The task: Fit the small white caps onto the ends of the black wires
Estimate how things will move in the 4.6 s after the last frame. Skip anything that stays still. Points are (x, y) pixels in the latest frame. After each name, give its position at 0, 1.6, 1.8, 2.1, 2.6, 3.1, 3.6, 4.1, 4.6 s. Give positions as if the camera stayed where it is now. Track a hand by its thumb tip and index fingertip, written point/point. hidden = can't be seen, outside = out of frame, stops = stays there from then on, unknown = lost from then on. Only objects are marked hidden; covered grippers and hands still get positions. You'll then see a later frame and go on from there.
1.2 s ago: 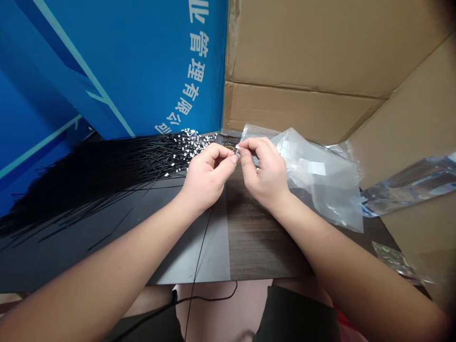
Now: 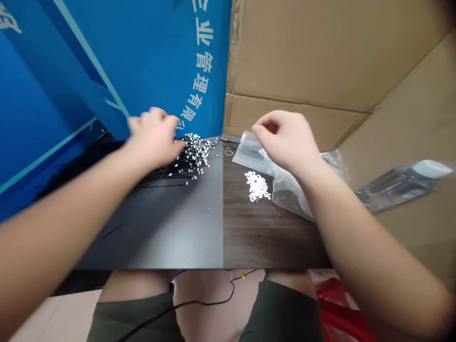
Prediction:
thin black wire: hidden hidden (348, 161) (260, 222) (266, 217) (264, 218) (265, 226) (271, 219) (282, 215)
small white cap: hidden hidden hidden hidden hidden hidden (243, 170) (236, 159) (237, 161)
left hand: (189, 144)/(181, 136) (230, 156)/(218, 169) (234, 164)/(224, 170) (253, 192)/(248, 187) (251, 194)/(254, 195) (252, 195)/(252, 198) (243, 169)/(240, 170) (234, 160)/(233, 161) (238, 163)/(235, 161)

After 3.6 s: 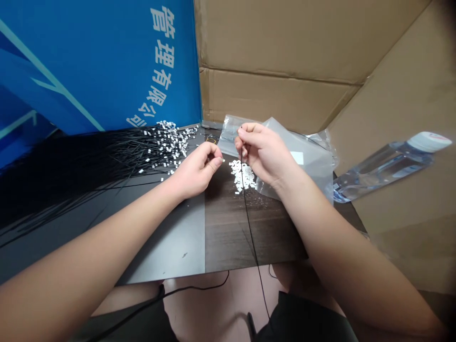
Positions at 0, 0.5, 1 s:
thin black wire: (249, 223) (255, 215) (268, 208)
small white cap: (223, 161) (214, 148) (215, 151)
left hand: (223, 160)/(219, 161) (211, 150)/(210, 151) (215, 153)/(213, 151)
right hand: (234, 129)/(245, 137) (210, 146)/(222, 153) (216, 154)/(220, 157)

